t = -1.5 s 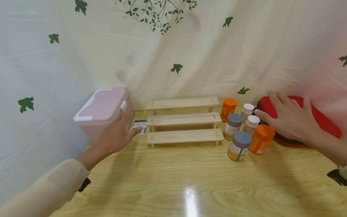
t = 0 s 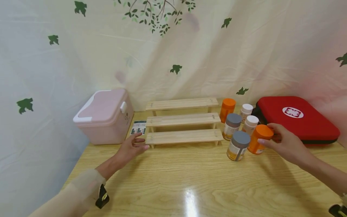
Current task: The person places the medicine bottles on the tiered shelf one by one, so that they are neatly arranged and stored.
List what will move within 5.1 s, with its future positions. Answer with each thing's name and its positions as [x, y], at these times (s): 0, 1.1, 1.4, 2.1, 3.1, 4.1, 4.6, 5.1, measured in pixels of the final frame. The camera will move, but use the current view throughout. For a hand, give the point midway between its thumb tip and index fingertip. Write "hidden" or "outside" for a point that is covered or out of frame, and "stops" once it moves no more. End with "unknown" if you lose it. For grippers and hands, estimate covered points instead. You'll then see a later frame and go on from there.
orange medicine bottle: [260, 139] [260, 139] [262, 139] [258, 93] [188, 79] [168, 93] stops
right hand: [262, 133] [262, 131] [266, 131] [261, 84] [188, 69] [164, 85] [164, 86] [177, 79]

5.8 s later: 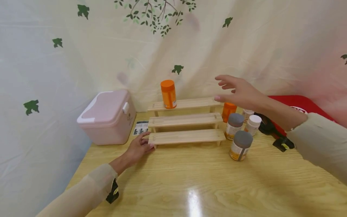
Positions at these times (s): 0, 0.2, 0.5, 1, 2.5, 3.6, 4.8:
gray-capped medicine bottle: [240, 146] [240, 146] [240, 146] [240, 146] [241, 146] [221, 106] [200, 90]
right hand: [215, 89] [226, 98] [243, 112] [248, 135] [244, 136] [224, 96] [201, 81]

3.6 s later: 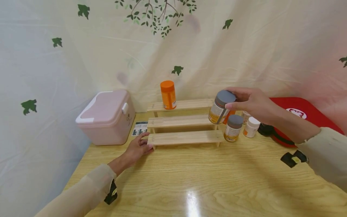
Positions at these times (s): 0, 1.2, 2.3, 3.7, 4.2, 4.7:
gray-capped medicine bottle: [221, 107] [200, 91] [197, 92] stops
right hand: [224, 97] [201, 82] [196, 83] [243, 99] [253, 109] [243, 117]

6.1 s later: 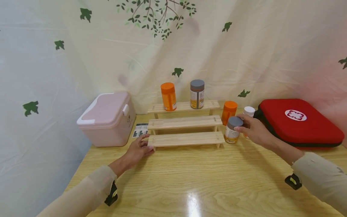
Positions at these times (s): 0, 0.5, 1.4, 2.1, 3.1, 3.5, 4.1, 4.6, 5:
gray-capped medicine bottle: [233, 130] [241, 122] [211, 109] [179, 112] [170, 114] stops
right hand: [235, 122] [245, 114] [215, 100] [179, 104] [169, 106] [168, 106] [174, 102] [200, 109] [231, 114]

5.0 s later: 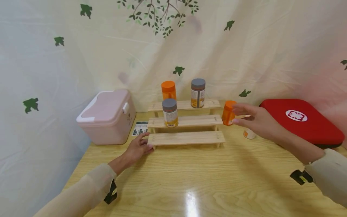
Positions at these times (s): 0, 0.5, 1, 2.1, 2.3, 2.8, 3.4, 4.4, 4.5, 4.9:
small white medicine bottle: [250, 133] [250, 133] [250, 133] [251, 128] [251, 128] [251, 129] [252, 121] [221, 111] [217, 111] [206, 114]
right hand: [232, 114] [255, 114] [259, 118] [253, 124] [252, 124] [253, 124] [254, 117] [221, 107] [217, 108] [206, 109]

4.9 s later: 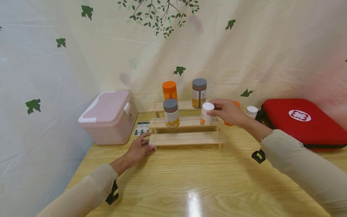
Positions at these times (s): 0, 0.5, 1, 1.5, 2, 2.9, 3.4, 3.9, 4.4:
right hand: [207, 109] [202, 110] [201, 110] [204, 107] [229, 104] [248, 106] [233, 102] [232, 104] [231, 106]

